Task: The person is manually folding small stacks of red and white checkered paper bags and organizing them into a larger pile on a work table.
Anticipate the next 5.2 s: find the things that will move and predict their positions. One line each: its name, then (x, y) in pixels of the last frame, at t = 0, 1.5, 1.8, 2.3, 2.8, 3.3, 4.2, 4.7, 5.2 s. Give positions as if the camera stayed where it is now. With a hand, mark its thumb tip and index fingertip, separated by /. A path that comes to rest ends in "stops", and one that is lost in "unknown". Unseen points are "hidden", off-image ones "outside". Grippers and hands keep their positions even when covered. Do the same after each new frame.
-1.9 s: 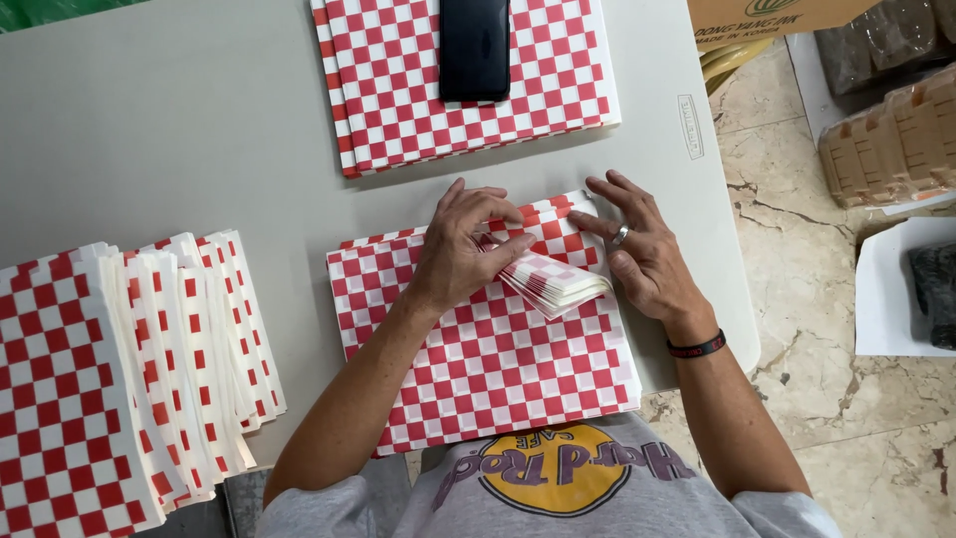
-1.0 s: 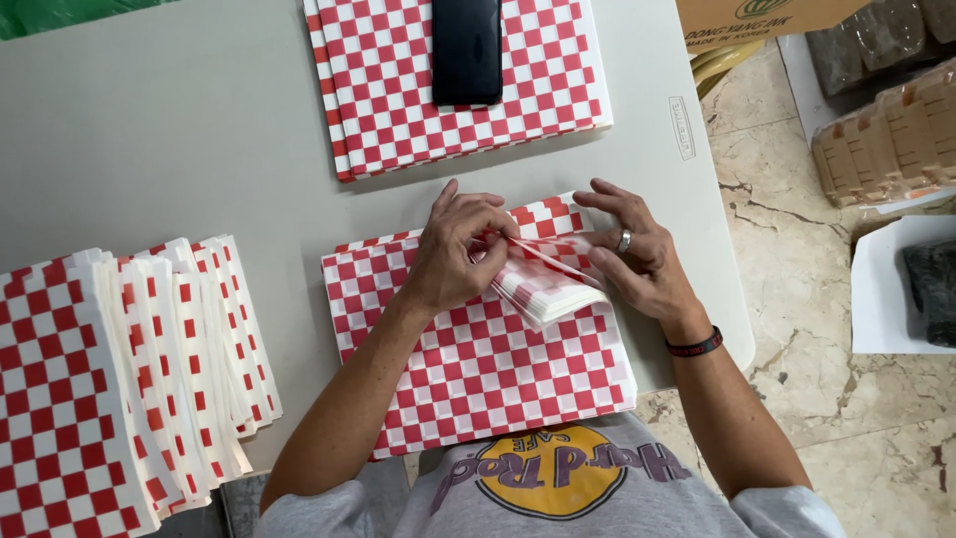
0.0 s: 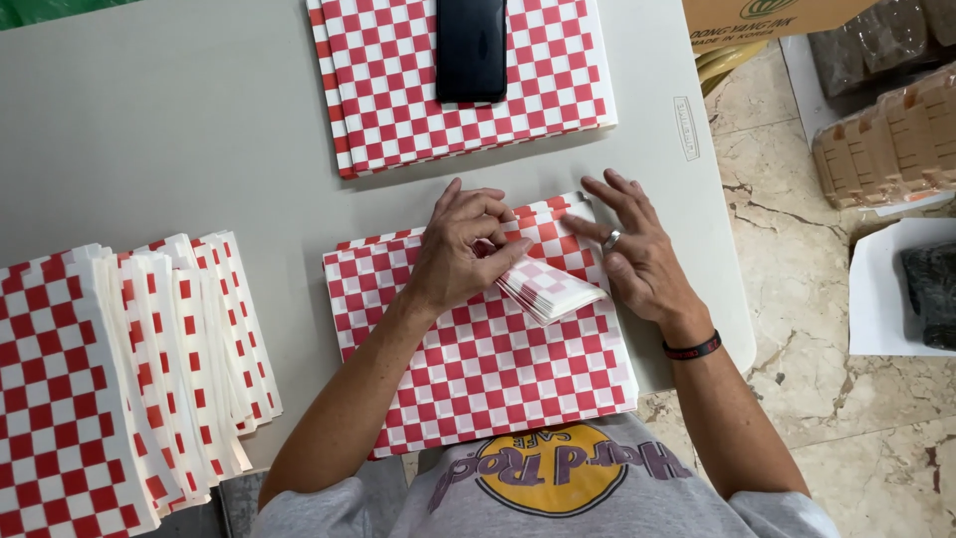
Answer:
left hand: (526, 248)/(504, 254) (528, 236)/(506, 256) (530, 244)/(509, 247) (531, 240)/(502, 256) (530, 247)/(512, 235) (529, 243)/(506, 256) stops
right hand: (606, 255)/(565, 216) (606, 250)/(569, 218) (602, 258)/(570, 213) (608, 246)/(570, 212) (616, 250)/(580, 197) (601, 255)/(565, 218) (600, 257)/(563, 220) (615, 252)/(576, 207) (603, 260)/(568, 213)

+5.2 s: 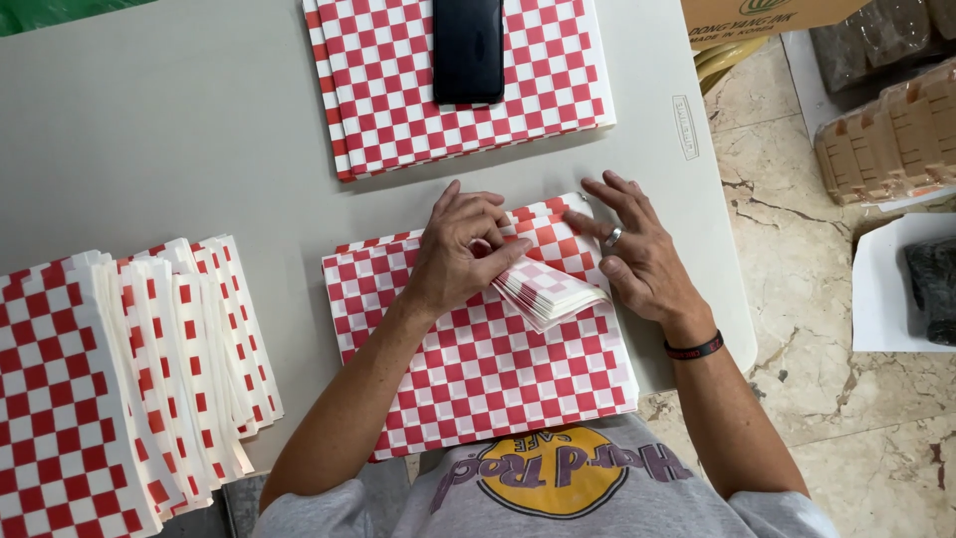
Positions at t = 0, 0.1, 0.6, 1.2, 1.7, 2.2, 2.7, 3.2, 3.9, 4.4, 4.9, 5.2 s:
right hand: (601, 259)/(566, 213) (608, 257)/(574, 205) (602, 253)/(567, 217) (604, 257)/(571, 207) (599, 263)/(568, 210) (602, 255)/(568, 213) (600, 255)/(566, 211) (613, 255)/(580, 197) (601, 261)/(568, 211) (598, 256)/(566, 216) (607, 256)/(574, 203) (593, 262)/(564, 217)

